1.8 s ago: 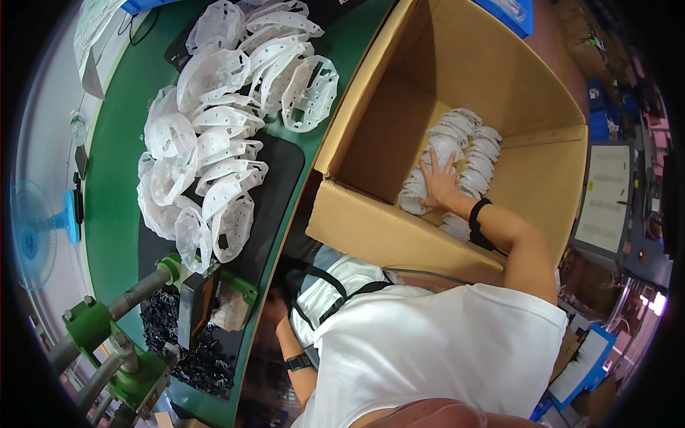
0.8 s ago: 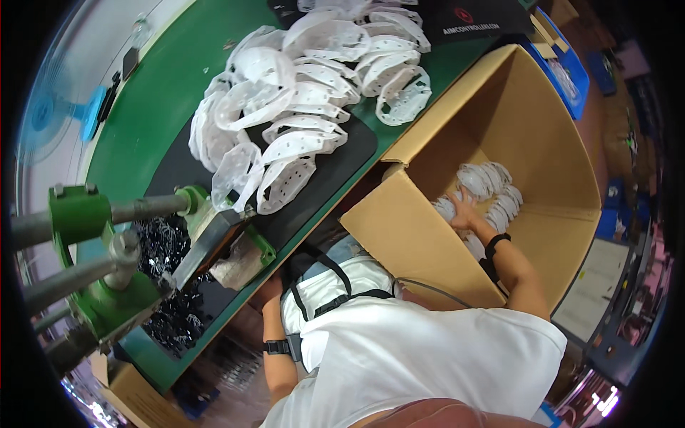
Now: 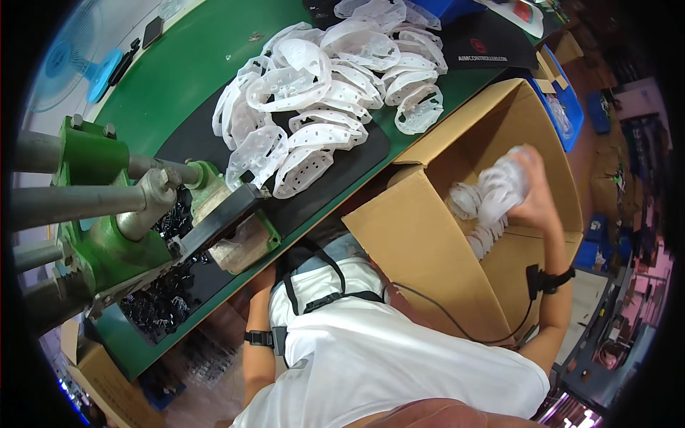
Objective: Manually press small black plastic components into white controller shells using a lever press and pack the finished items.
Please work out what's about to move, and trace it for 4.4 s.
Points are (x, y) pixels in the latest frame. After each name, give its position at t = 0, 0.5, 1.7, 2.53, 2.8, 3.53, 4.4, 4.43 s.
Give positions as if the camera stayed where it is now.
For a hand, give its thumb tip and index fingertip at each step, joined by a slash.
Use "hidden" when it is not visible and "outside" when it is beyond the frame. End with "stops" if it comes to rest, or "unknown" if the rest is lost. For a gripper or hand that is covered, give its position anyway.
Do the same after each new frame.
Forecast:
stack of white plastic shells: (501, 184) (374, 39) (368, 54) stops
small stack of white plastic shells: (474, 198) (474, 198) (474, 198) (459, 197) (458, 196) (452, 202) (508, 52) (498, 52)
left hand: (274, 255)/(260, 244) (267, 258)/(259, 254) (259, 257)/(250, 254) (255, 262)/(250, 255) (257, 264)/(248, 255) (262, 258)/(248, 250) (268, 257)/(256, 250) (268, 258)/(256, 251)
right hand: (501, 209)/(514, 156) (386, 51)/outside (525, 157)/(529, 150) (462, 214)/(473, 184) (465, 208)/(475, 184) (459, 205)/(466, 189) (511, 54)/(508, 40) (503, 54)/(501, 38)

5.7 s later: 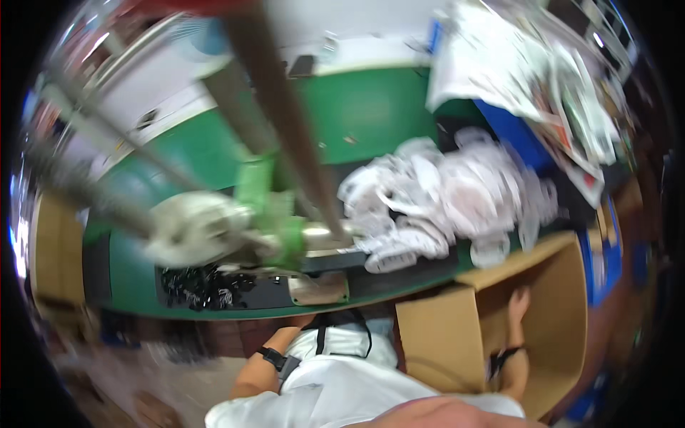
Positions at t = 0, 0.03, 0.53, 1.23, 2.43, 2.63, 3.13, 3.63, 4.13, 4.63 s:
long stack of white plastic shells: (505, 348) (505, 348) (505, 348) (505, 348) (505, 348) (523, 343) (524, 342) (523, 342) (520, 342) (516, 340)
left hand: (315, 305)/(307, 296) (318, 303)/(309, 295) (325, 292)/(318, 285) (306, 302)/(298, 293) (303, 299)/(301, 290) (302, 300)/(301, 291) (300, 297)/(300, 290) (300, 297)/(299, 290) (295, 297)/(294, 289) (290, 298)/(288, 292)
right hand: (517, 286)/(522, 280) (505, 294)/(512, 287) (468, 295)/(472, 288) (461, 371)/(467, 364) (505, 360)/(520, 339) (489, 364)/(511, 341) (476, 374)/(503, 344) (474, 372)/(502, 347) (473, 370)/(500, 344) (481, 362)/(502, 342)

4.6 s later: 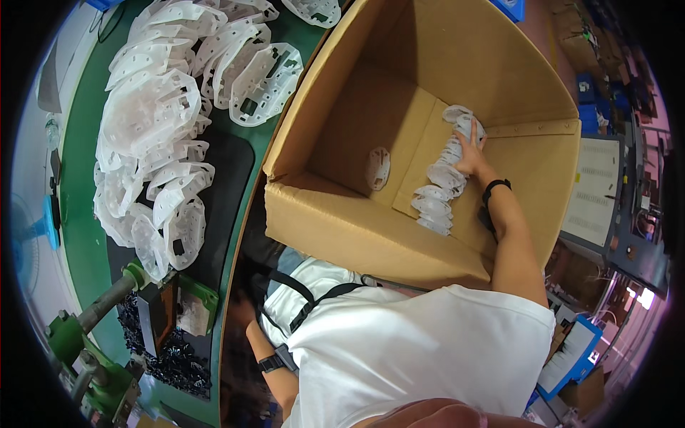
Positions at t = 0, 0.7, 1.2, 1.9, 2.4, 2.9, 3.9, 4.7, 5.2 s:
long stack of white plastic shells: (454, 153) (457, 153) (453, 154) (514, 178) (139, 101) (38, 183) (77, 252) (94, 276) (85, 289)
left hand: (237, 290)/(232, 286) (238, 288)/(233, 283) (238, 286)/(232, 280) (246, 276)/(232, 271) (246, 273)/(241, 269) (251, 274)/(244, 273) (251, 272)/(247, 273) (249, 275)/(242, 275) (249, 278)/(243, 277)
right hand: (452, 166)/(455, 130) (451, 167)/(456, 134) (447, 160)/(452, 133) (504, 131)/(488, 79) outside unknown

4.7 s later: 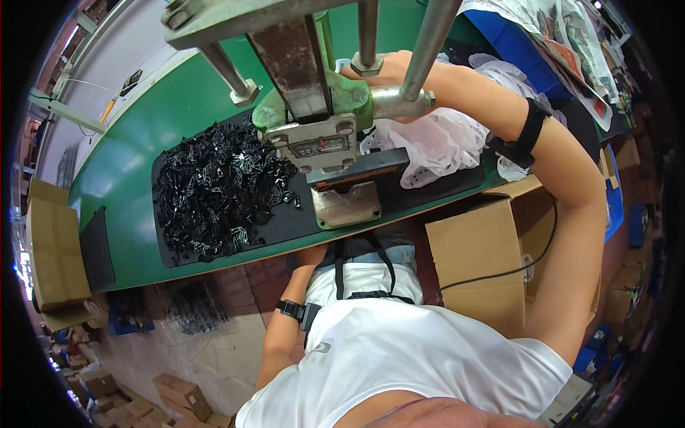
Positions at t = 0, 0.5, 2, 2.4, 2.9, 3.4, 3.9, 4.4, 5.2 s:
long stack of white plastic shells: (359, 86) (402, 84) hidden hidden hidden hidden hidden hidden hidden
white plastic shell: hidden hidden (282, 82) (346, 75) (297, 51) (246, 286) (269, 295) (266, 291) (281, 264)
small black plastic component: hidden hidden hidden hidden hidden hidden hidden (301, 184) (327, 232)
left hand: (328, 235)/(320, 230) (330, 236)/(323, 232) (224, 105)/(238, 129) (349, 74)/(331, 60) (290, 48)/(282, 48) (257, 300)/(231, 262) (274, 317)/(255, 259) (277, 323)/(269, 242) (291, 277)/(265, 244)
right hand: (385, 106)/(343, 91) (418, 96)/(394, 71) (420, 217)/(419, 211) (435, 196)/(435, 192) (424, 193)/(423, 189) (416, 207)/(413, 201) (309, 192)/(305, 184) (305, 197)/(305, 183) (326, 237)/(328, 220)

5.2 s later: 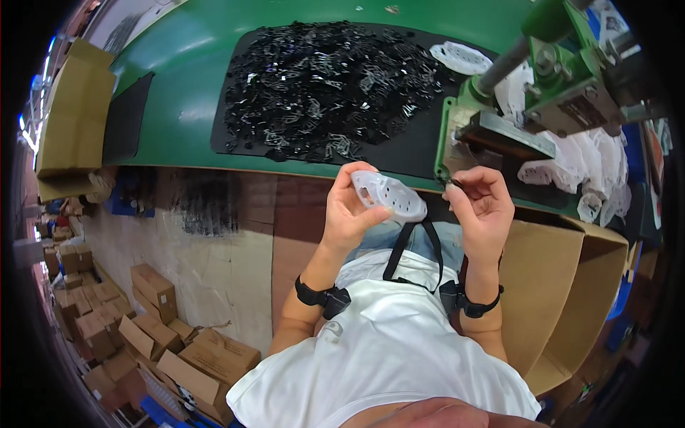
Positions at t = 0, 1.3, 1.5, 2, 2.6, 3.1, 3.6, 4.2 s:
white plastic shell: (389, 197) (435, 220) (432, 218) (468, 203) (514, 144) (507, 144) stops
small black plastic component: (455, 184) (444, 220) (440, 219) (460, 209) (504, 135) (498, 136) (498, 134) (503, 140)
press lever with red knob: hidden hidden hidden hidden hidden hidden (644, 167) (581, 212)
left hand: (389, 216)/(369, 167) (428, 248)/(438, 218) (427, 247)/(434, 218) (451, 227)/(460, 194) (491, 155)/(492, 119) (489, 154)/(488, 118) (494, 153)/(487, 115) (497, 156)/(494, 120)
right hand: (451, 189)/(462, 173) (455, 216)/(466, 211) (450, 216)/(462, 211) (473, 208)/(479, 197) (512, 170)/(531, 139) (626, 181)/(653, 166) unknown

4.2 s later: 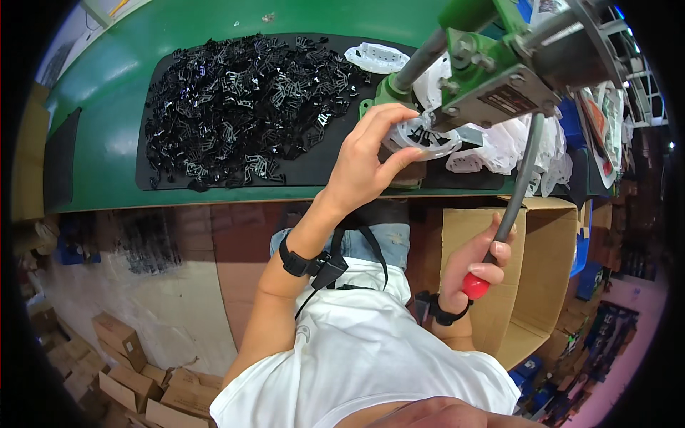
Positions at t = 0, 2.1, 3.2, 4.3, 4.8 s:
white plastic shell: (422, 138) outside hidden hidden hidden
white plastic shell: (377, 58) (256, 220) (308, 193) (360, 230) (350, 220)
small black plastic component: hidden (316, 132) (367, 177) (386, 238) (393, 222)
press lever with red knob: (518, 193) (574, 84) stops
left hand: (419, 153)/(412, 117) (242, 232)/(247, 214) (312, 204)/(297, 193) (360, 274)/(360, 206) (350, 254)/(322, 221)
right hand: (471, 310)/(475, 274) (318, 142)/(320, 119) (364, 187)/(362, 161) (386, 234)/(399, 216) (398, 227)/(409, 209)

